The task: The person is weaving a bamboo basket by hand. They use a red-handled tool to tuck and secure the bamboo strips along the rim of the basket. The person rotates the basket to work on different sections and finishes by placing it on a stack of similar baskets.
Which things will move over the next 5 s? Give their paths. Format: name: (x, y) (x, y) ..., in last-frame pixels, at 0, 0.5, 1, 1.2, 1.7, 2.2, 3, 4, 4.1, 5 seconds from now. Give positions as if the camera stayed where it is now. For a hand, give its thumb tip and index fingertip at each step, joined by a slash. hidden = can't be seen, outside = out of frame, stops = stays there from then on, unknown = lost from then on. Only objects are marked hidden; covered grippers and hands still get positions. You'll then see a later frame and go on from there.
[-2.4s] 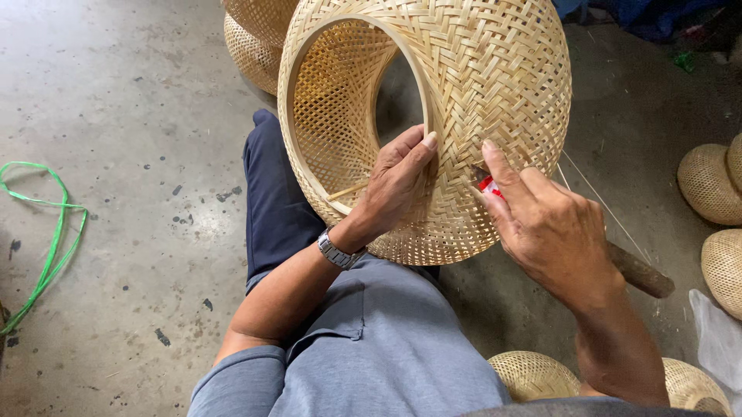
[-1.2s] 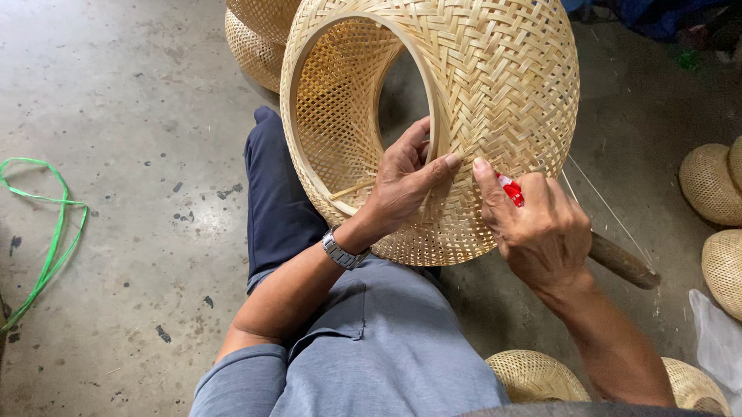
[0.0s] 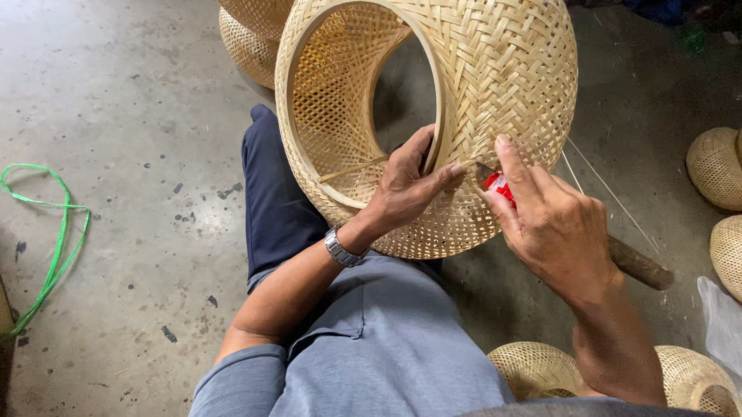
red-wrapped knife with long wooden handle: (500, 186) (488, 180) (513, 157) (505, 176) (487, 175) (536, 152) (500, 189) (506, 178) (528, 185) (490, 193)
left hand: (460, 166)/(460, 133) (457, 170)/(457, 135) (454, 172)/(449, 123) (456, 173)/(454, 131) (455, 176)/(453, 138) (445, 160)/(449, 149) (456, 172)/(452, 140) (451, 179)/(452, 143) (453, 178)/(455, 140) (463, 172)/(459, 136)
right hand: (486, 197)/(501, 137) (482, 196)/(485, 135) (510, 168)/(509, 128) (497, 189)/(501, 136) (484, 192)/(480, 137) (529, 160)/(532, 124) (498, 202)/(517, 195) (502, 193)/(518, 181) (516, 193)/(528, 174) (476, 205)/(509, 144)

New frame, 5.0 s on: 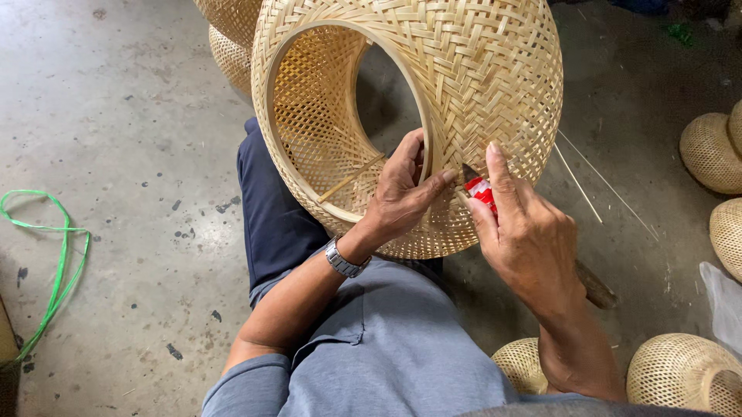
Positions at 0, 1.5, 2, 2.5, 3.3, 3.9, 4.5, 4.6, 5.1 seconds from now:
red-wrapped knife with long wooden handle: (481, 192) (501, 189) (509, 182) (527, 170) (494, 194) (482, 186) (524, 173) (526, 176) (474, 195)
right hand: (469, 205)/(497, 143) (485, 195)/(496, 139) (498, 192)/(472, 153) (522, 162)/(501, 137) (483, 211)/(500, 149) (478, 211)/(486, 134) (483, 183)/(481, 138) (496, 185)/(495, 140) (472, 211)/(467, 157)

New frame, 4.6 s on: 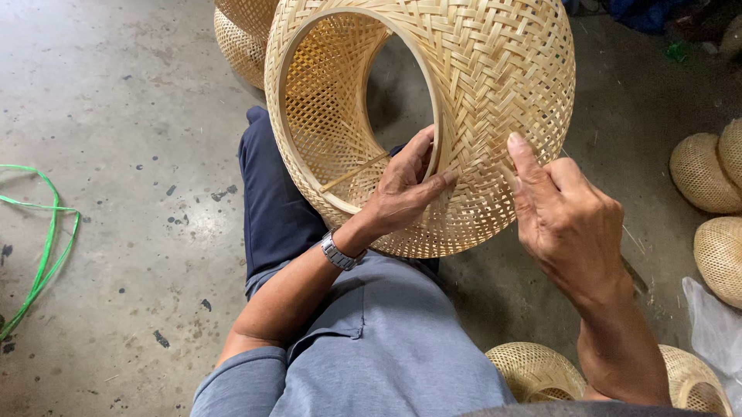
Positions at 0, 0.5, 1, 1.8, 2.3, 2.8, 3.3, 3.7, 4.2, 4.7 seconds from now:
red-wrapped knife with long wooden handle: (536, 180) (483, 195) (568, 156) (501, 187) (514, 185) (514, 183) (499, 179) (547, 161) (507, 178) (497, 177)
left hand: (453, 175)/(456, 125) (453, 172)/(457, 125) (455, 152)/(459, 131) (460, 160)/(463, 125) stops
right hand: (505, 186)/(507, 142) (479, 211)/(478, 158) (559, 165)/(570, 127) (493, 208)/(499, 136) (485, 202)/(472, 158) (500, 187)/(491, 149) (496, 194)/(485, 143) (550, 148)/(514, 123) (500, 200)/(511, 129) (493, 201)/(491, 133)

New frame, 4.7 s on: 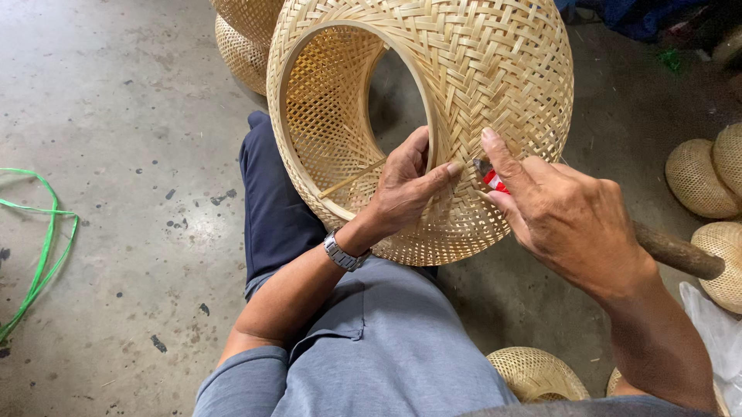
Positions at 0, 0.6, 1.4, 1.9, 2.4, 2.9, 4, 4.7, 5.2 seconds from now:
red-wrapped knife with long wooden handle: (495, 181) (505, 181) (485, 182) (509, 178) (493, 178) (587, 111) (513, 201) (501, 195) (498, 186)
left hand: (456, 165)/(459, 138) (456, 167)/(460, 138) (456, 165)/(459, 138) (455, 166)/(459, 137) (455, 168)/(459, 137) (448, 168)/(449, 120) (462, 173)/(459, 147) stops
right hand: (492, 204)/(490, 137) (493, 183)/(484, 143) (484, 197)/(477, 146) (498, 181)/(492, 144) (489, 193)/(480, 144) (572, 120)/(589, 80) (498, 213)/(523, 156) (486, 209)/(512, 148) (485, 205)/(510, 136)

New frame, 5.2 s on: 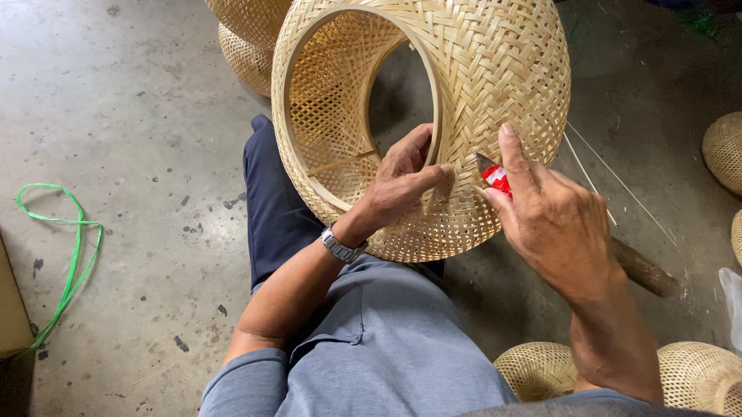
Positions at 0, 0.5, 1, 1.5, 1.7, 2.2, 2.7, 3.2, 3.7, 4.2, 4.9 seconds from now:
red-wrapped knife with long wooden handle: (497, 178) (503, 169) (496, 169) (544, 150) (566, 169) (546, 198) (536, 210) (560, 204) (568, 149) (538, 105) (585, 162)
left hand: (448, 167)/(456, 136) (448, 168)/(456, 140) (449, 172)/(457, 141) (444, 168)/(451, 120) (439, 151)/(456, 120) (463, 131)/(448, 109) (426, 117)/(438, 104) (444, 152)/(441, 128) (439, 157)/(425, 108) (355, 71)/(403, 55) (463, 163)/(431, 97)
right hand: (486, 198)/(507, 125) (496, 185)/(498, 139) (487, 180)/(507, 111) (546, 157)/(571, 106) (554, 165)/(577, 129) (548, 186)/(556, 155) (545, 181)/(544, 154) (536, 190)/(544, 174) (509, 148)/(582, 98) (476, 119)/(532, 69) (574, 161)/(582, 133)

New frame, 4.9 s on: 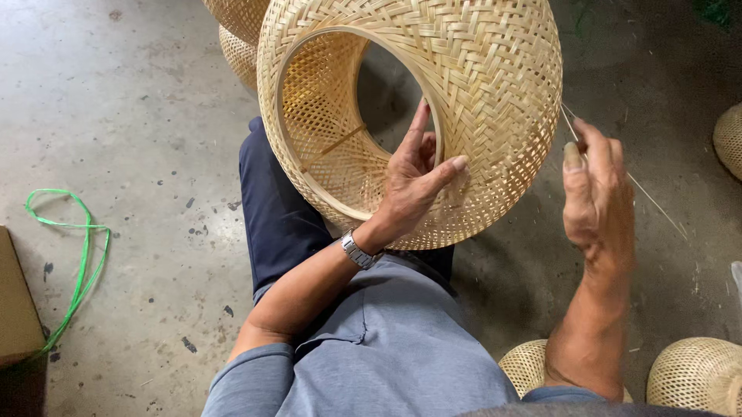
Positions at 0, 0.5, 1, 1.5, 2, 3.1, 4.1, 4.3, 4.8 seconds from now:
red-wrapped knife with long wooden handle: (583, 156) (519, 180) (512, 179) (511, 174) (551, 170) (523, 187) (513, 187) (499, 179) (592, 138)
left hand: (460, 161)/(426, 96) (462, 182)/(429, 118) (465, 190)/(434, 124) (468, 196)/(438, 134) (465, 197)/(426, 130) (464, 191)/(431, 128) stops
right hand: (572, 156)/(580, 128) (511, 199)/(517, 145) (511, 199)/(513, 136) (510, 180)/(507, 125) (537, 173)/(548, 132) (487, 200)/(479, 159) (495, 196)/(507, 135) (492, 192)/(490, 140) (576, 139)/(599, 111)

